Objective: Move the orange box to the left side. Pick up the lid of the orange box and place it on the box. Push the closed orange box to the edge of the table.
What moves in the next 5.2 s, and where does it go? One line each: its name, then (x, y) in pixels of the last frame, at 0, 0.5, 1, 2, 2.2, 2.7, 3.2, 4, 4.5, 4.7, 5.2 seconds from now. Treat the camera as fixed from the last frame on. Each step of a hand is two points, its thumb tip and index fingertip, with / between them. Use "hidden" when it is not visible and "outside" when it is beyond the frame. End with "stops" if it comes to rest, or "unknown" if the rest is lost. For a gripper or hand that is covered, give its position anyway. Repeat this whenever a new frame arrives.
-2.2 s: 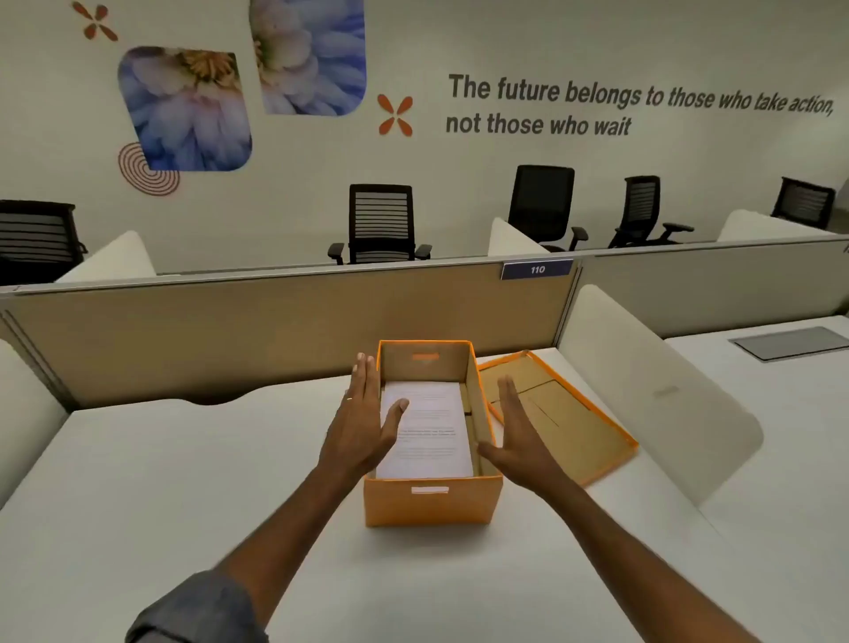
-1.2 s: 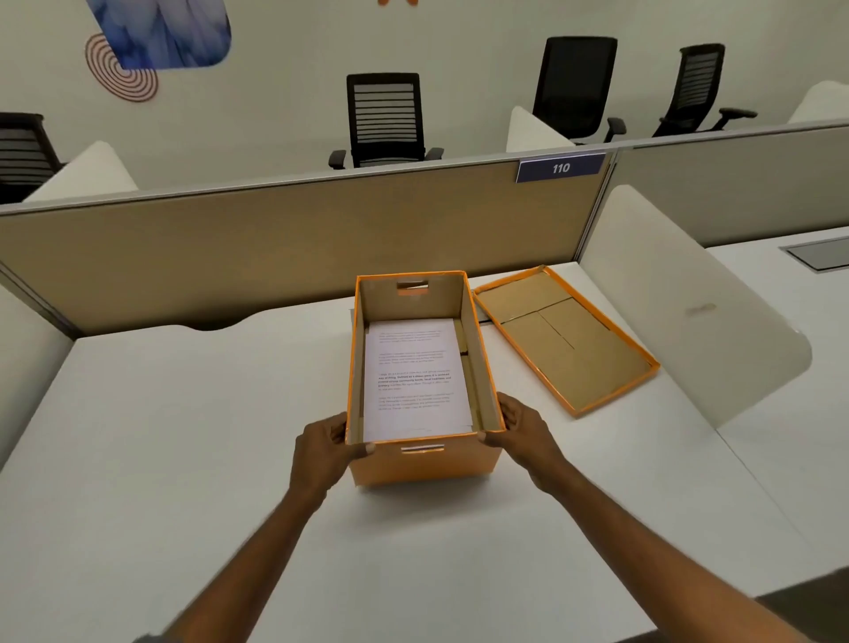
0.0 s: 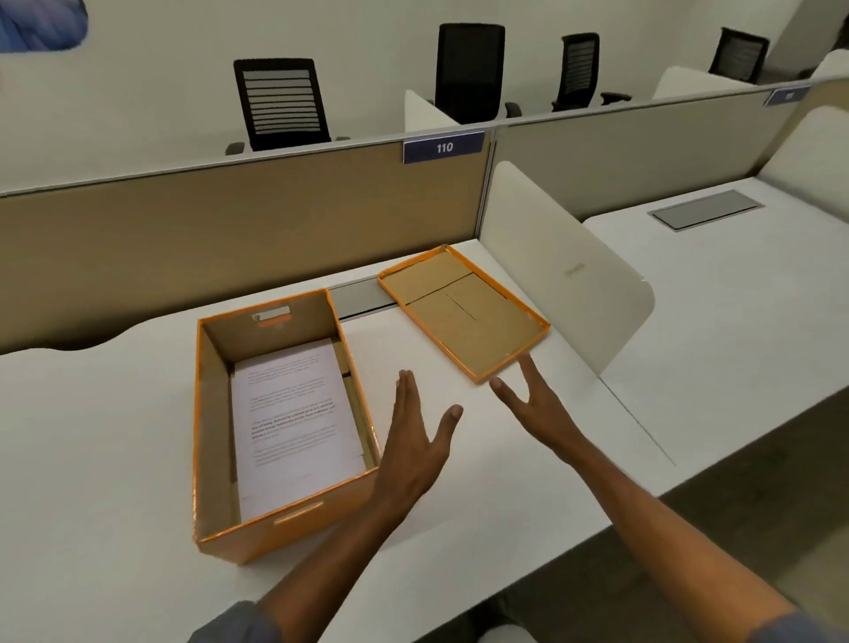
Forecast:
orange box lid: (463, 310) (463, 310) (465, 318) (466, 301) (465, 297) (413, 282) (330, 300) (279, 389) (284, 396) (281, 400) (299, 425)
left hand: (457, 408)/(406, 369) (517, 372)/(493, 354) (483, 391)/(440, 366) (454, 397)/(418, 354) (436, 412)/(399, 358) (417, 391)/(439, 331) (341, 365)/(288, 354) (234, 494)/(217, 491) (233, 507)/(192, 496) (233, 519)/(191, 502) (182, 373)/(158, 384)
right hand: (494, 379)/(522, 346) (534, 345)/(545, 322) (533, 354)/(536, 330) (549, 364)/(546, 329) (563, 370)/(557, 346) (538, 363)/(503, 343) (414, 405)/(405, 386) (352, 444)/(362, 401) (365, 452)/(365, 411) (365, 455)/(367, 413) (335, 343)/(346, 334)

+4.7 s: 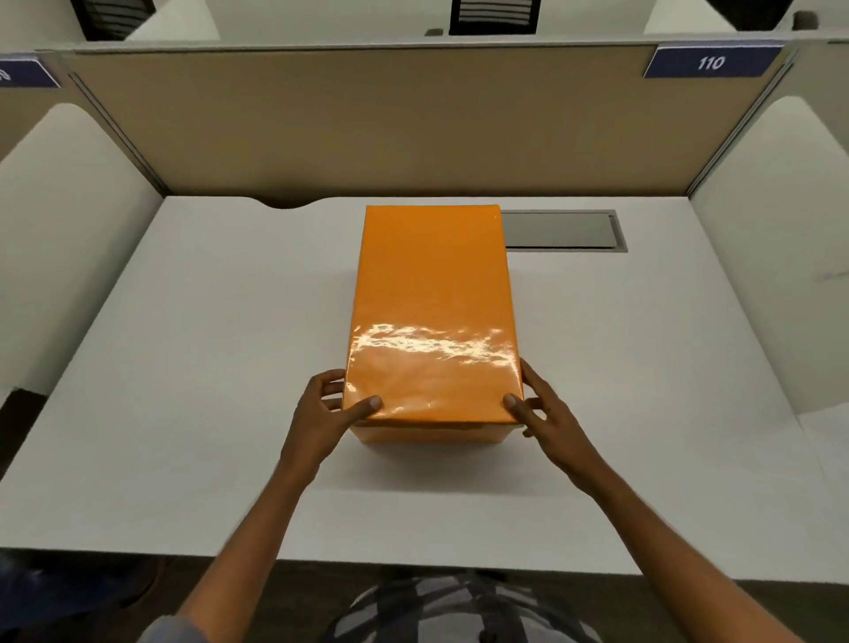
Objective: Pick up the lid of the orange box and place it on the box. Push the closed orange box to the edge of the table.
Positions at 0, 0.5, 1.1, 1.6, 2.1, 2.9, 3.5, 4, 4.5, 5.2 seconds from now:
orange cardboard box: (434, 432) (434, 432) (434, 432) (434, 432) (434, 432) (426, 454) (315, 432) (161, 349) (102, 305) (99, 288)
orange box lid: (434, 312) (433, 328) (434, 338) (429, 318) (427, 321) (430, 334) (304, 297) (151, 228) (105, 215) (100, 198)
left hand: (377, 401)/(344, 371) (362, 257)/(337, 260) (388, 231)/(376, 216) (384, 334)/(356, 315) (376, 381)/(357, 354) (375, 420)/(367, 388) (240, 395)/(225, 351) (80, 310)/(77, 276) (34, 272)/(53, 252) (86, 250)/(89, 229)
right hand: (506, 396)/(517, 356) (505, 273)/(515, 267) (460, 233)/(472, 215) (463, 343)/(481, 303) (492, 372)/(525, 336) (500, 424)/(505, 411) (388, 390)/(402, 365) (213, 312)/(233, 300) (152, 278)/(169, 285) (103, 266)/(134, 236)

